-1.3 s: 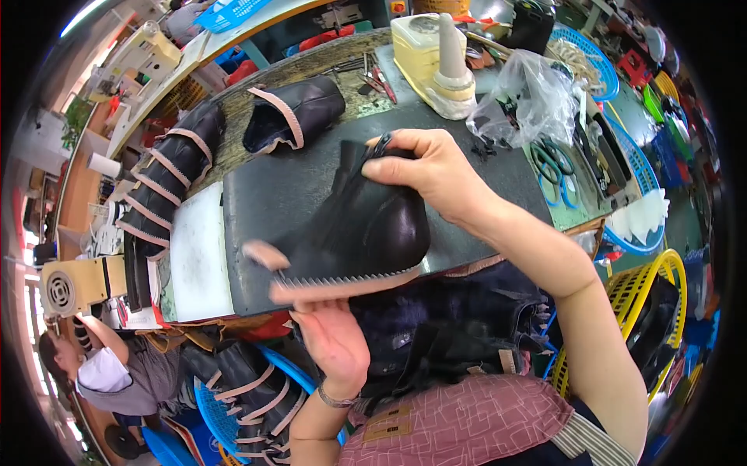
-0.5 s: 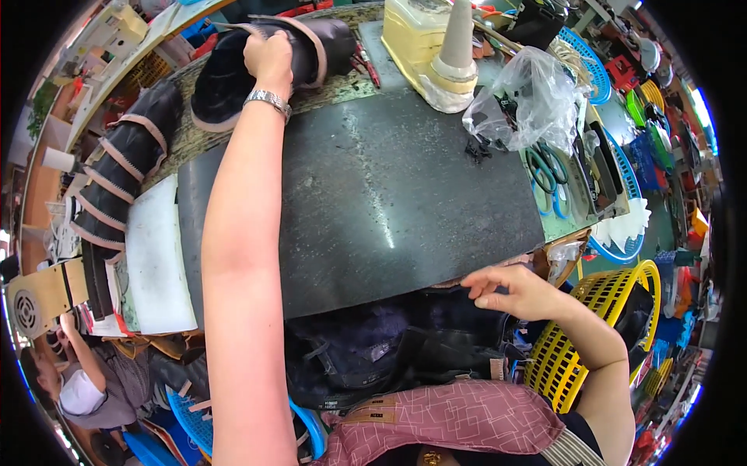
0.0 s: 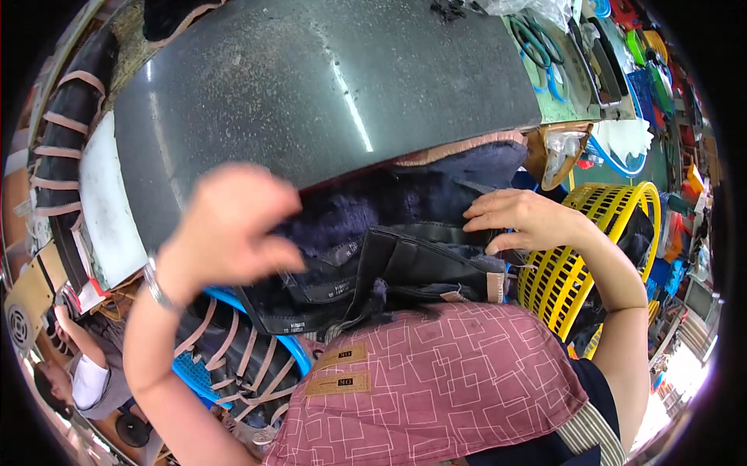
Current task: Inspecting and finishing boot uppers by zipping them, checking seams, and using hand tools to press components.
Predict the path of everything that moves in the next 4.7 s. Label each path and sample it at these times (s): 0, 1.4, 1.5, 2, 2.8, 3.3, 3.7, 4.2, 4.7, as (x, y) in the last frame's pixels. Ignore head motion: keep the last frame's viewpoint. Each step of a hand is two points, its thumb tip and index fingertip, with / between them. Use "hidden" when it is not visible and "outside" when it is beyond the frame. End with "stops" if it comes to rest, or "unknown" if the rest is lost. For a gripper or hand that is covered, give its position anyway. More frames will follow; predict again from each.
black boot upper with pink trim: (397, 204) (356, 139) (358, 136) (347, 149) (331, 151) (349, 158) (353, 166) (350, 177) (342, 181)
small black zipper slider: hidden hidden (437, 15) (389, 59) (374, 77) hidden hidden hidden hidden
left hand: (273, 239)/(277, 189) (386, 107)/(359, 93) (387, 97)/(351, 95) (366, 101)/(353, 71) (360, 72)/(361, 75) (382, 86)/(379, 86) (381, 82)/(379, 81) (379, 78)/(373, 79) (371, 66)/(366, 66)
right hand: (491, 254)/(472, 228) (437, 27)/(450, 19) (436, 24)/(440, 16) (390, 58)/(378, 45) (389, 151)/(383, 113) (492, 205)/(493, 182) (436, 202)/(439, 195) (432, 198)/(437, 187) (426, 177)/(424, 168)

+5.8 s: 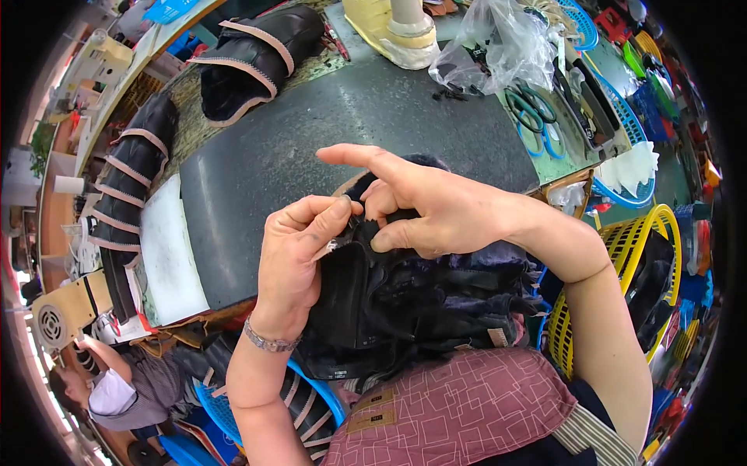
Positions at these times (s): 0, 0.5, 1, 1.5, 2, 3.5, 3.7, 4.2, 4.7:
black boot upper with pink trim: (356, 256) (359, 256) (360, 257) (370, 248) (370, 248) (362, 254) (361, 255) (362, 249) (327, 251)
small black zipper slider: (354, 227) (359, 236) hidden hidden hidden hidden hidden hidden (378, 299)
left hand: (340, 203)/(353, 202) (350, 211)/(355, 219) (355, 220)/(355, 221) (355, 206)/(357, 209) (351, 203)/(355, 209) (350, 209)/(350, 231) (347, 211)/(348, 232) (355, 218)/(355, 237) (286, 167)/(293, 187)
right hand: (388, 240)/(332, 148) (382, 236)/(336, 140) (380, 221)/(353, 170) (399, 260)/(377, 247) (394, 253)/(377, 238) (388, 248)/(360, 235) (389, 250)/(356, 234) (396, 262)/(370, 252) (415, 290)/(378, 281)

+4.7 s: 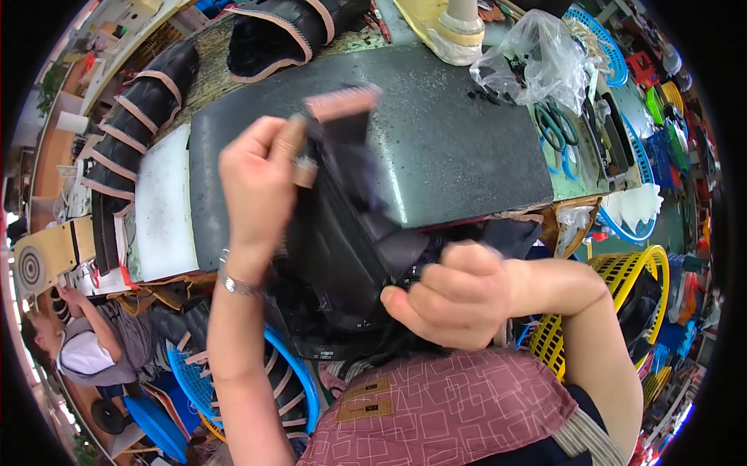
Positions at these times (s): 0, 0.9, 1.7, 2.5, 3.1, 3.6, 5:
black boot upper with pink trim: (338, 227) (366, 236) (254, 39) (255, 47) stops
black boot upper with pink trim: hidden hidden (433, 256) (448, 251) (373, 181) (402, 200) (397, 208)
small black zipper slider: (390, 283) (375, 157) hidden hidden hidden hidden hidden
left hand: (317, 131)/(318, 153) (301, 298)/(297, 263) (252, 25)/(262, 25) (380, 274)/(399, 253) (270, 228)/(271, 218) (410, 183)/(424, 135) (417, 147)/(413, 141)
right hand: (427, 280)/(395, 264) (386, 191)/(397, 114) (475, 310)/(458, 281) (516, 287)/(501, 265) (493, 210)/(481, 194) (498, 94)/(507, 93) (434, 120)/(433, 97)

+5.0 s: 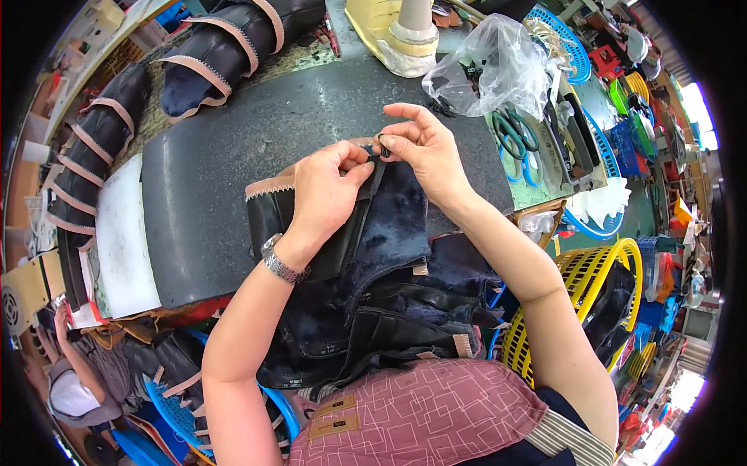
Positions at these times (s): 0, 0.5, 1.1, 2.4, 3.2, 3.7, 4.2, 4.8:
black boot upper with pink trim: (350, 233) (351, 235) (351, 235) (347, 244) (318, 253) (312, 264) (314, 263) (321, 263)
small black zipper slider: (381, 149) (373, 150) (369, 150) hidden hidden (319, 222) (322, 233) hidden
left hand: (368, 167)/(363, 161) (367, 159)/(362, 158) (370, 164)/(365, 162) (391, 172)/(390, 170) (330, 188)/(336, 190) (305, 193)/(318, 197) (312, 207)/(320, 213) (323, 224)/(326, 227)
right hand: (384, 139)/(383, 113) (384, 146)/(388, 115) (377, 150)/(379, 122) (423, 266)/(417, 250) (364, 231)/(358, 209) (342, 232)/(314, 167) (340, 229)/(318, 159) (347, 229)/(330, 176)

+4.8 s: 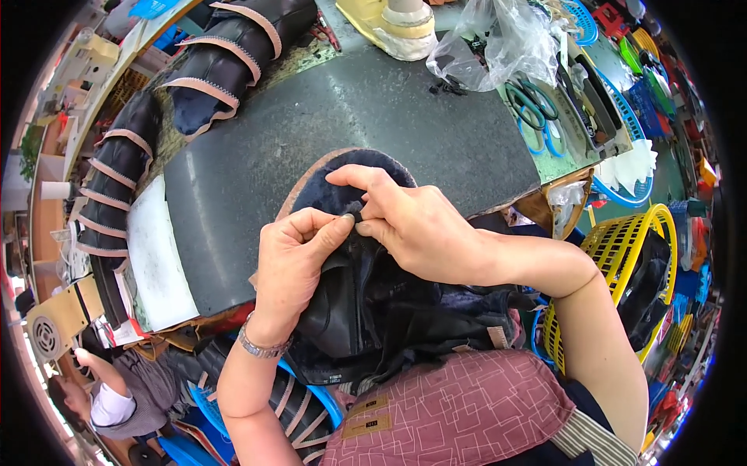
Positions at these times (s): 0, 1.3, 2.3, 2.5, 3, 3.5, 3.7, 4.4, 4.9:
black boot upper with pink trim: (344, 259) (353, 261) (352, 263) (350, 266) (315, 212) (337, 262) (342, 265) (349, 223) (149, 140)
small black zipper slider: hidden hidden (365, 255) (370, 233) (387, 154) (324, 190) (332, 192) hidden hidden
left hand: (343, 220)/(347, 223) (362, 211)/(365, 223) (350, 220)/(353, 238) (356, 219)/(358, 234) (223, 212)/(212, 188) (307, 318)/(276, 292) (318, 340)/(324, 334) (276, 333)/(239, 299) (164, 104)/(169, 106)
right hand: (367, 223)/(341, 173) (384, 251)/(368, 239) (380, 269)/(366, 264) (381, 255)/(366, 249) (374, 182)/(374, 139) (330, 234)/(317, 179) (339, 243)/(304, 160) (344, 128)/(344, 79) (407, 221)/(387, 178)

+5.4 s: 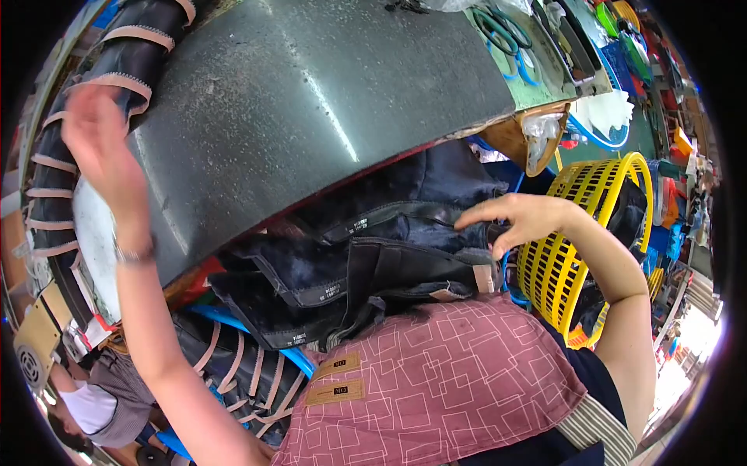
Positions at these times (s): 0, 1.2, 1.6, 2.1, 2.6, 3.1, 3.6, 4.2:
black boot upper with pink trim: (403, 198) (493, 199) (245, 85) (294, 134) (293, 131) (294, 150) (292, 144) (289, 145)
small black zipper slider: hidden hidden hidden hidden hidden (328, 83) (321, 67) (312, 72)
left hand: (115, 116)/(108, 101) (358, 257)/(378, 238) (132, 246)/(126, 234) (318, 122)/(321, 67) (334, 95)/(309, 112) (315, 99)/(289, 67) (310, 83)/(308, 77) (307, 77)/(306, 77)
right hand: (494, 267)/(457, 226) (591, 189)/(568, 170) (410, 113)/(371, 63) (389, 37)/(392, 28) (397, 17)/(401, 8) (335, 85)/(333, 77) (326, 59)/(312, 36) (326, 82)/(310, 57)

